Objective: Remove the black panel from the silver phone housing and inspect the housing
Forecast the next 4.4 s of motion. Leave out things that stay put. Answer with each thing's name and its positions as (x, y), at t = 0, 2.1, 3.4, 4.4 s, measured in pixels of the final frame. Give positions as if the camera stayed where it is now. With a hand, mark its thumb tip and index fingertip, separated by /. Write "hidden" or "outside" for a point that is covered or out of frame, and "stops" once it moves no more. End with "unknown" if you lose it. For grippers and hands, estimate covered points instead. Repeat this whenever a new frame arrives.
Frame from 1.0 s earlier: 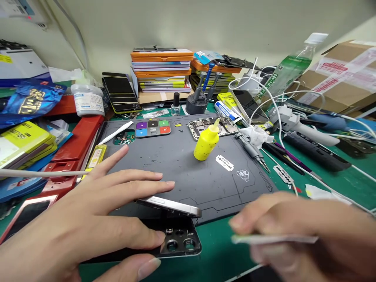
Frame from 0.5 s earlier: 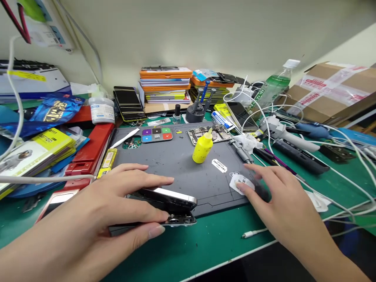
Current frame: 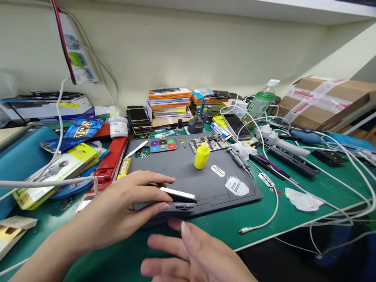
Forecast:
silver phone housing: (166, 196) (135, 263) (138, 257) (149, 218)
phone back panel, black inside and white outside: (166, 208) outside (146, 235) (146, 196)
right hand: (183, 213)/(166, 221) (130, 239)/(152, 195) (128, 232)/(141, 204) (170, 196)/(152, 196)

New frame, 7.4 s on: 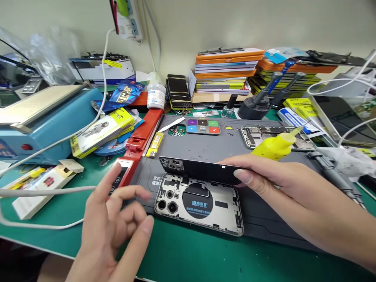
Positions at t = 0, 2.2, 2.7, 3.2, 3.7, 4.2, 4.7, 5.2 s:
silver phone housing: (199, 204) (199, 204) (199, 204) (199, 204) (199, 204) (190, 213) (199, 198) (216, 214)
phone back panel, black inside and white outside: (201, 171) (198, 170) (197, 171) (196, 172) (201, 183) (191, 207) (199, 192) hidden
left hand: (152, 206)/(118, 166) (171, 156)/(178, 162) unknown

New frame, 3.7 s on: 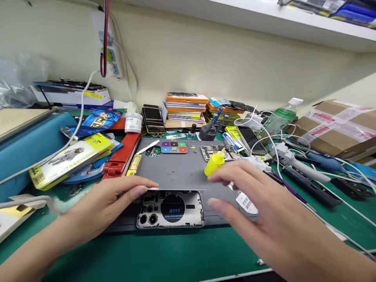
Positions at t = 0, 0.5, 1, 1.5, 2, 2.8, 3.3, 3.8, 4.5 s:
silver phone housing: (170, 210) (166, 217) (172, 202) (182, 204) (187, 213) (171, 238) (170, 242) (170, 240) (170, 237)
phone back panel, black inside and white outside: (173, 190) (167, 211) (172, 196) hidden hidden hidden hidden hidden hidden
right hand: (217, 201)/(211, 185) (170, 243)/(174, 213) (174, 223)/(180, 199) (192, 178)/(154, 194) (189, 195)/(166, 227) (183, 187)/(137, 226) (183, 189)/(134, 218) (184, 192)/(131, 224) (184, 190)/(135, 223)

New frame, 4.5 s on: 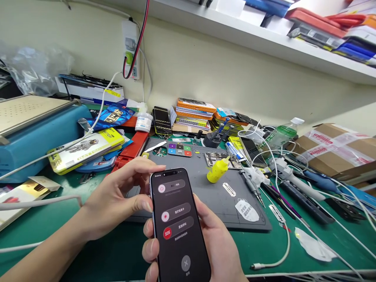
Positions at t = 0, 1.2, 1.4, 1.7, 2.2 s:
silver phone housing: (179, 229) (182, 223) (184, 208) (179, 195) (172, 204)
phone back panel, black inside and white outside: hidden hidden hidden (179, 189) (174, 199)
right hand: (191, 189)/(149, 213) (196, 183)/(153, 205) (182, 193)/(170, 183) (171, 213)/(167, 177) (176, 219)/(171, 185)

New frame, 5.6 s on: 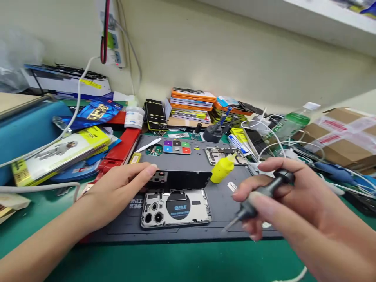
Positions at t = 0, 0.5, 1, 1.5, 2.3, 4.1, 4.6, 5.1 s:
gray precision screwdriver: (258, 200) (192, 176) (186, 177) (182, 177) (167, 179) hidden (203, 142) (202, 150)
right hand: (254, 194)/(259, 173) (181, 181)/(183, 175) (177, 183)/(176, 176) (174, 183)/(173, 176) (167, 184)/(159, 180) unknown

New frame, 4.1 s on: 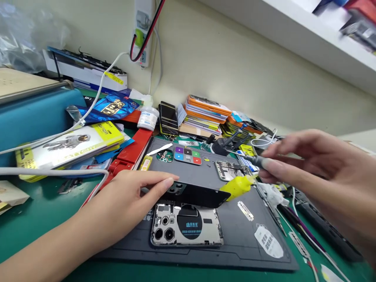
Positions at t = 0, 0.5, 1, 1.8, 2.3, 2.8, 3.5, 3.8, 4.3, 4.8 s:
phone back panel, black inside and white outside: (195, 195) (195, 195) (195, 194) (195, 195) (193, 196) (192, 195) (193, 193) (192, 191) stops
gray precision screwdriver: hidden (217, 156) (214, 163) (219, 158) (283, 217) (276, 215) hidden hidden hidden hidden
left hand: (173, 184)/(179, 181) (174, 185)/(178, 182) (173, 184)/(179, 183) (174, 185)/(178, 182) (171, 189)/(171, 181) (171, 183)/(174, 180) (172, 179)/(173, 180) (172, 178)/(174, 185) (172, 175)/(175, 184) (170, 175)/(174, 183)

